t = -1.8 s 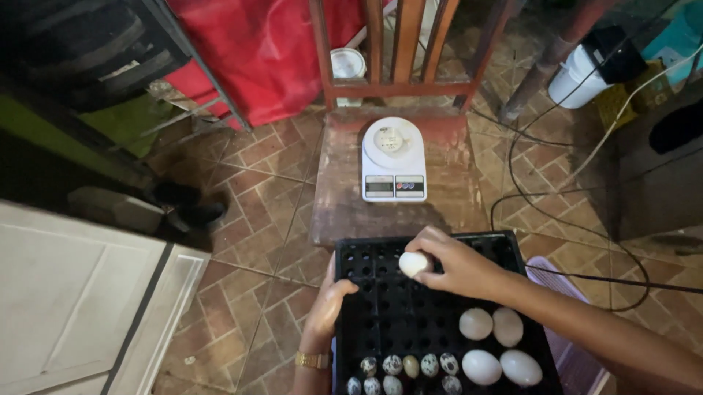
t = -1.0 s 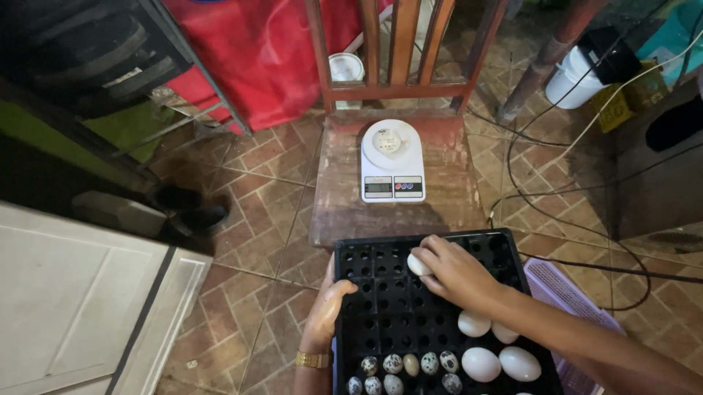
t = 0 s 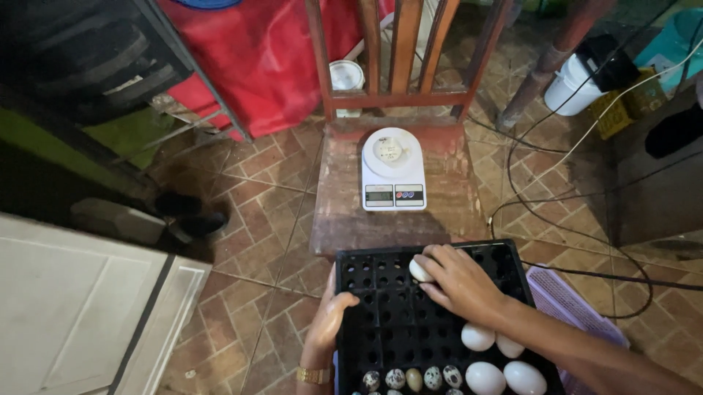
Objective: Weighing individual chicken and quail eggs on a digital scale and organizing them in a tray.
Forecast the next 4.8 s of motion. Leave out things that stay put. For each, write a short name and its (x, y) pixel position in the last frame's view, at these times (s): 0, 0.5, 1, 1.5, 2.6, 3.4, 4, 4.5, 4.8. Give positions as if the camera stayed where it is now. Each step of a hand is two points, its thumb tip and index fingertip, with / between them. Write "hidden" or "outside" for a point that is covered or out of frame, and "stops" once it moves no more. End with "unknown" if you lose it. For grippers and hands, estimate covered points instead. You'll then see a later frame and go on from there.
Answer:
right hand: (422, 285)/(415, 258) (425, 206)/(412, 193) (416, 207)/(395, 195) (416, 209)/(395, 193) (410, 227)/(395, 195) (409, 224)/(394, 195) (409, 230)/(394, 203) stops

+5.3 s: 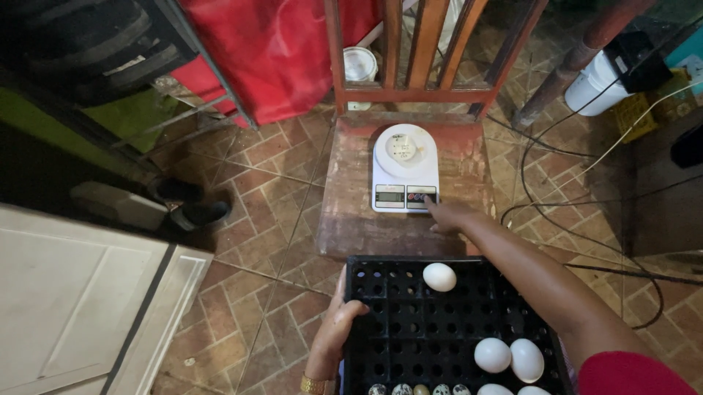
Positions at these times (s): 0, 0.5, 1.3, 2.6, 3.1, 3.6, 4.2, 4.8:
white chicken egg: (439, 276) (439, 276) (439, 276) (441, 279) (439, 285) (432, 162) (411, 146) (407, 149)
black perforated egg tray: (451, 360) (451, 358) (452, 360) (455, 369) (455, 371) (452, 367) (445, 345) (446, 339)
right hand: (431, 231)/(422, 194) (428, 215)/(425, 193) (432, 190)/(431, 187) (440, 295)/(442, 267) (437, 299)/(442, 276) (429, 174)/(439, 162) (408, 151)/(419, 134) (401, 155)/(412, 140)

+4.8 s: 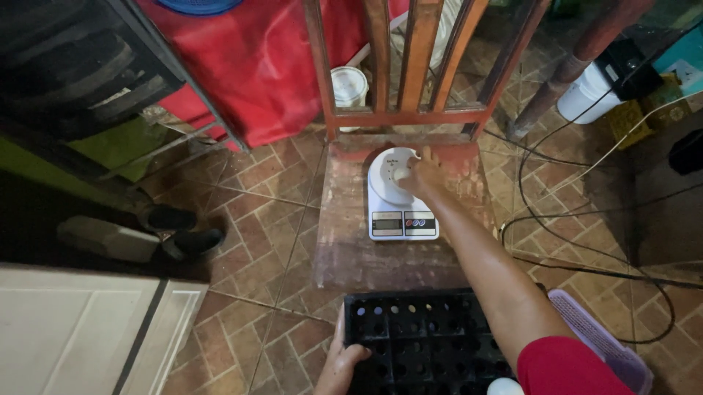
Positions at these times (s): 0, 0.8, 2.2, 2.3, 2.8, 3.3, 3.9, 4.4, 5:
black perforated egg tray: (455, 387) (454, 386) outside outside outside stops
left hand: (366, 351)/(352, 296) (365, 351)/(348, 297) (365, 356)/(355, 298) (366, 359)/(359, 303) (368, 369)/(358, 309) stops
right hand: (397, 181)/(407, 166) (398, 184)/(406, 166) (441, 319)/(434, 296) (453, 347)/(445, 322) (478, 387)/(469, 361) (479, 369)/(470, 344) (476, 370)/(467, 346) (477, 367)/(469, 345) (456, 290)/(448, 283)

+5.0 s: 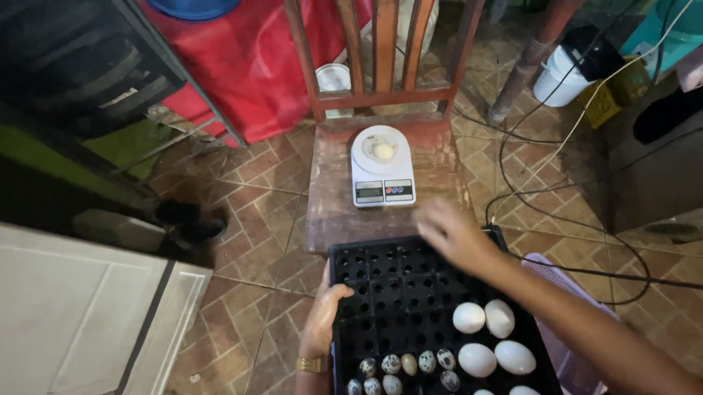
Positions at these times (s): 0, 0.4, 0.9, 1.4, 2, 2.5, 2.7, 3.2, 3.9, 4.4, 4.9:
black perforated egg tray: (431, 332) (426, 329) (427, 312) (428, 313) (426, 307) (433, 325) stops
left hand: (350, 290)/(341, 250) (346, 290)/(336, 249) (349, 290)/(337, 252) (351, 290)/(336, 255) (348, 280)/(339, 244) (349, 288)/(341, 248) (349, 290)/(342, 250) (350, 298)/(340, 253) (350, 307)/(339, 260) stops
right hand: (419, 225)/(414, 223) (399, 133)/(397, 132) (384, 123)/(386, 128) (381, 128)/(385, 125) (383, 132)/(383, 142) (402, 129)/(404, 121) (410, 154)/(411, 147) (420, 186)/(416, 175) (390, 160)/(389, 150) (396, 152)/(396, 142) (429, 199)/(430, 198)

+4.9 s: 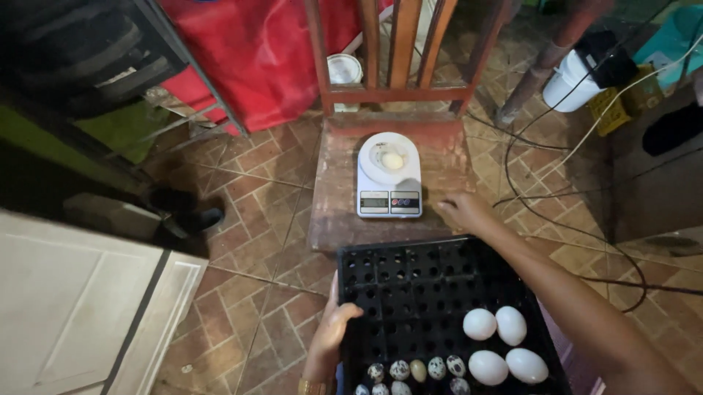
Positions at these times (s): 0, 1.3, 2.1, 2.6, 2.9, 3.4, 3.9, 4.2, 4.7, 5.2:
black perforated egg tray: (442, 339) (429, 363) (421, 353) (424, 350) (424, 351) (422, 350) (425, 349) (426, 352) (431, 357) (431, 358)
left hand: (359, 312)/(347, 265) (341, 336)/(332, 281) (339, 324)/(331, 272) (341, 322)/(334, 271) (342, 322)/(334, 272) (340, 322)/(334, 271) (342, 321)/(334, 270) (345, 323)/(338, 273) (348, 326)/(339, 276) (349, 329)/(341, 279)
right hand: (438, 203)/(439, 202) (424, 232)/(431, 237) (411, 211)/(406, 202) (414, 215)/(412, 203) (412, 222)/(415, 206) (410, 220)/(421, 208) (415, 208)/(417, 197) (437, 230)/(448, 237) (454, 295)/(448, 269) (447, 318)/(442, 290)

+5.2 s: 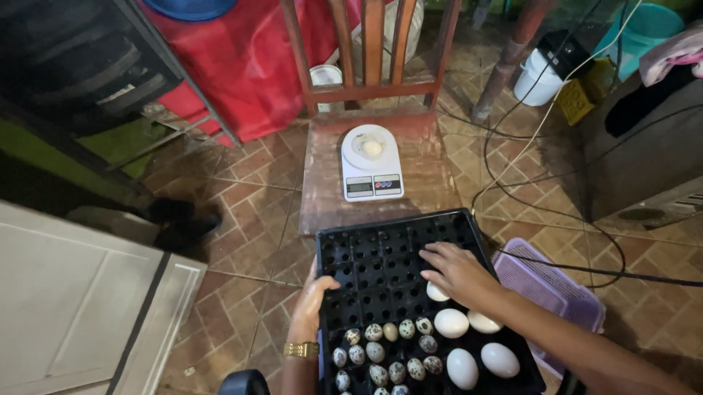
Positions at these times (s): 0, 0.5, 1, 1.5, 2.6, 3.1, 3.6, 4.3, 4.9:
left hand: (335, 286)/(328, 248) (335, 287)/(329, 247) (334, 286)/(324, 249) (336, 286)/(328, 246) (330, 280)/(318, 245) (320, 277)/(306, 250) stops
right hand: (424, 274)/(420, 252) (422, 276)/(420, 255) (421, 276)/(419, 254) (412, 228)/(411, 214) (394, 208)/(392, 208) (394, 210)/(391, 208) (384, 199)/(382, 195) (382, 151)/(381, 151) (395, 152)/(393, 150)

